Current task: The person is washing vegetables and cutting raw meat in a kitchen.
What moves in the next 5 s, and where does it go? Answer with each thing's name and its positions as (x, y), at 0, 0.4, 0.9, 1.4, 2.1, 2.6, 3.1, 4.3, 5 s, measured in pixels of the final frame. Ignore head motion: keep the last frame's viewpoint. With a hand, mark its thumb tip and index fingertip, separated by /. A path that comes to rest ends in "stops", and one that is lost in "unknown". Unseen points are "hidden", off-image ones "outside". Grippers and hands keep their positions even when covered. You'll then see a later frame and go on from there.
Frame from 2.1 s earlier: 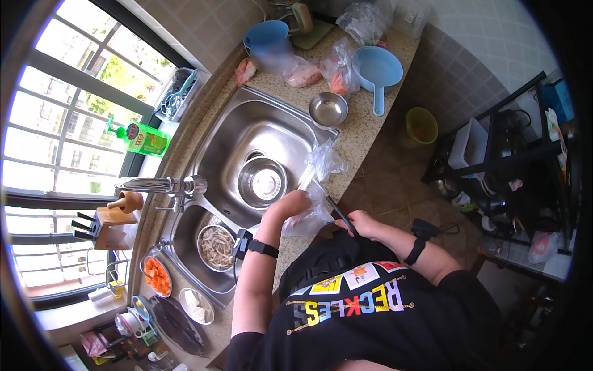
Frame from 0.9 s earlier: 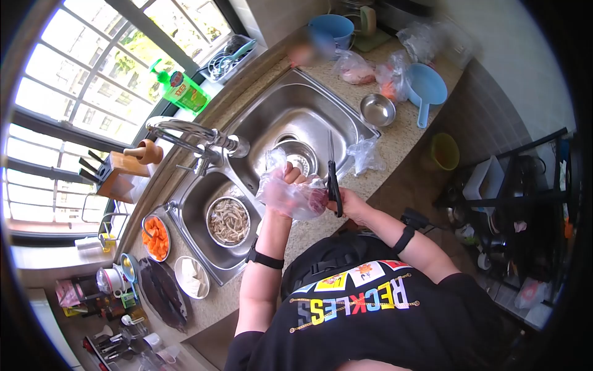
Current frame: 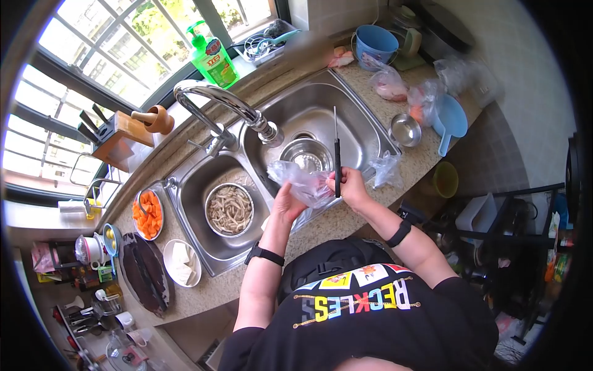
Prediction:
black-handled kitchen scissors: (337, 156) (341, 148) (339, 152) (309, 130) (328, 118) (366, 183) (420, 209) (381, 171) (404, 160)
clear plastic bag: (302, 183) (303, 184) (300, 181) (297, 172) (292, 158) (315, 166) (385, 147) (381, 165) (382, 159)
dark red piece of meat: (315, 188) (315, 187) (315, 185) (312, 171) hidden hidden (305, 163) stops
left hand: (288, 179)/(304, 167) (300, 179)/(310, 173) (290, 175)/(302, 169) (281, 178)/(301, 180) (283, 167)/(290, 166) (318, 185)/(311, 163) (396, 183)/(383, 161) (372, 173)/(379, 170) (368, 169)/(374, 165)
right hand: (327, 178)/(331, 177) (329, 172)/(330, 169) (325, 175)/(332, 176) (307, 155)/(314, 156) (313, 146)/(318, 148) (352, 208)/(351, 205) (402, 225)/(400, 227) (393, 189)/(393, 183) (397, 181)/(399, 182)

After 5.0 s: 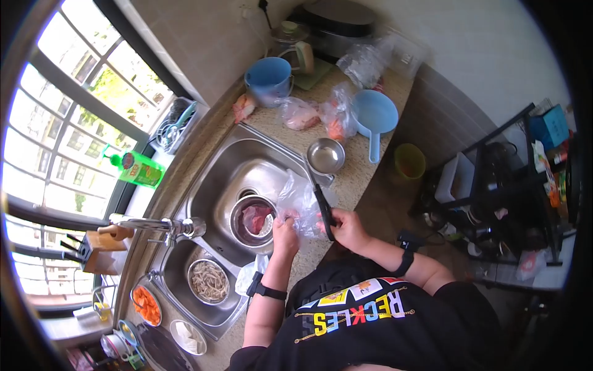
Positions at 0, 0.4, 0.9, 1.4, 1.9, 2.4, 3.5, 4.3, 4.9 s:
black-handled kitchen scissors: (321, 198) (351, 209) (435, 153) (435, 141) (433, 137) (432, 138) (424, 113) (305, 212) (329, 175)
clear plastic bag: (299, 206) (356, 205) (426, 160) (430, 145) (429, 142) (427, 143) hidden hidden hidden
left hand: (293, 217)/(296, 213) (340, 206)/(344, 197) (413, 166)/(413, 165) (420, 156)/(419, 157) (420, 153)/(419, 154) (423, 158)/(421, 159) (375, 167)/(372, 164) (194, 259)/(194, 254) (263, 162)/(265, 157)
right hand: (319, 223)/(324, 221) (351, 231)/(355, 225) (432, 166)/(434, 164) (436, 150)/(438, 150) (433, 144)/(435, 147) (432, 145)/(434, 146) (416, 132)/(417, 128) (319, 231)/(332, 223) (335, 199)/(348, 196)

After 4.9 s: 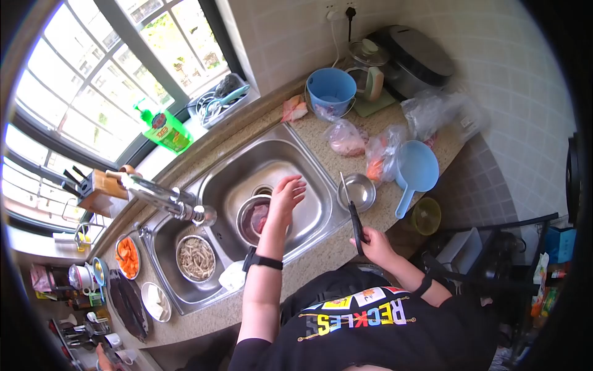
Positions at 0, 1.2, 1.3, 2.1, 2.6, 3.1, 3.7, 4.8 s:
black-handled kitchen scissors: (354, 215) (361, 194) (339, 206) (294, 252) (298, 240) (288, 241) (302, 236) (301, 231)
plastic bag of pink meat: (345, 138) (310, 194) (302, 220) (282, 273) (278, 276) (280, 275) (285, 271) (292, 262)
pink slice of raw meat: hidden hidden hidden (276, 276) (271, 280) (276, 277) (275, 273) (289, 266)
left hand: (296, 178)/(299, 173) (293, 179)/(296, 181) (291, 207)/(293, 208) (267, 297)/(264, 292) (253, 300)/(251, 295) (280, 292)/(278, 281) (286, 294)/(284, 291) (290, 268)/(279, 252)
right hand: (350, 241)/(363, 241) (343, 226)/(350, 200) (320, 233)/(328, 208) (303, 278)/(296, 267) (300, 270)/(302, 263) (291, 269)/(292, 264) (305, 264)/(306, 260) (304, 254)/(304, 250)

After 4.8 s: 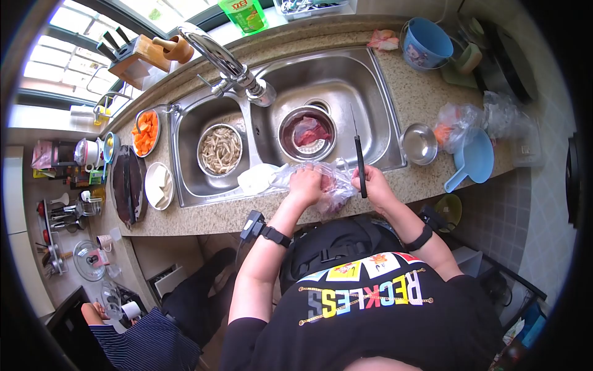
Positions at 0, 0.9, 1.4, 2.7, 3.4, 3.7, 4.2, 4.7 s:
black-handled kitchen scissors: (359, 153) (373, 143) (370, 136) (399, 121) (455, 64) (463, 86) (473, 60) (481, 80)
plastic bag of pink meat: (330, 185) (332, 173) (332, 170) (362, 144) (398, 94) (401, 112) (409, 100) (431, 94)
pink slice of raw meat: (326, 187) (315, 176) (317, 174) (291, 151) (282, 153) (288, 147) stops
left hand: (325, 190)/(320, 168) (314, 178)/(317, 165) (307, 170)/(307, 152) (272, 147)/(276, 132) (274, 153)/(273, 143) (276, 147)/(277, 137) stops
right hand: (352, 179)/(353, 176) (360, 170)/(361, 165) (356, 162)/(358, 156) (382, 148)/(385, 140) (432, 83)/(436, 81) (445, 100)/(449, 99) (449, 74)/(453, 72) (464, 97)/(468, 93)

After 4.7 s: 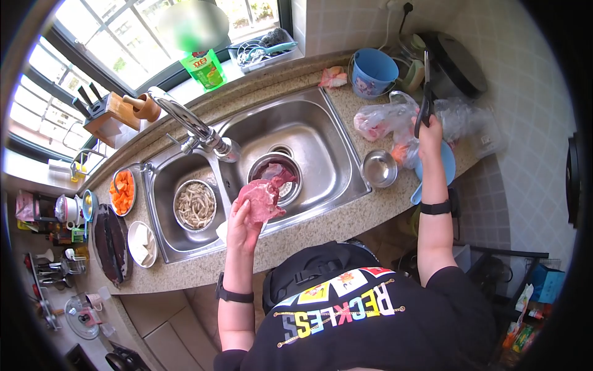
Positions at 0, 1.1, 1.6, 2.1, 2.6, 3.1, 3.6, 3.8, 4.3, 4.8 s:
black-handled kitchen scissors: (426, 95) (308, 191) (296, 202) (284, 192) (248, 179) (266, 182) (274, 178) (269, 175) (270, 174) (268, 179)
pink slice of raw meat: (259, 200) (170, 184) (153, 139) (151, 140) (149, 183) (211, 205) (241, 177) stops
left hand: (249, 199)/(249, 188) (195, 172)/(187, 158) (173, 138)/(171, 131) (171, 144)/(170, 138) (207, 180)/(204, 169) (255, 190)/(253, 182) (248, 167)/(260, 169) (257, 159)/(262, 157) (259, 156)/(259, 154) (246, 162)/(257, 164)
right hand: (412, 115)/(415, 110) (326, 197)/(305, 227) (312, 208)/(290, 235) (293, 202)/(277, 227) (263, 175)/(249, 201) (264, 191)/(280, 203) (284, 193)/(301, 191) (280, 193)/(295, 184) (284, 195)/(299, 178) (270, 193)/(284, 200)

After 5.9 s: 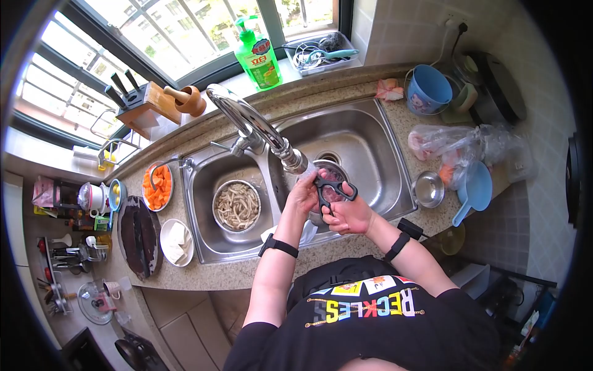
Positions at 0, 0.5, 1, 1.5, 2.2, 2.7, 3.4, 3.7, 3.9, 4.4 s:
black-handled kitchen scissors: (323, 185) (325, 193) (322, 194) (330, 190) (335, 183) (325, 180) (324, 183) (301, 181) (293, 173) (309, 181)
left hand: (315, 169)/(319, 167) (290, 165)/(294, 162) (314, 174)/(314, 171) (318, 175)/(320, 173) (271, 164)/(281, 165) (320, 178)/(320, 182) (281, 171)/(295, 173) (291, 170)/(298, 168) (285, 159)/(285, 153) (284, 177)/(286, 174)
right hand: (348, 180)/(330, 209) (357, 187)/(340, 219) (334, 219)/(349, 199) (348, 190)/(354, 188) (356, 186)/(361, 184) (351, 182)/(352, 180) (351, 186)/(352, 186) (321, 179)/(326, 175) (306, 185)/(317, 174) (318, 174)/(316, 197)

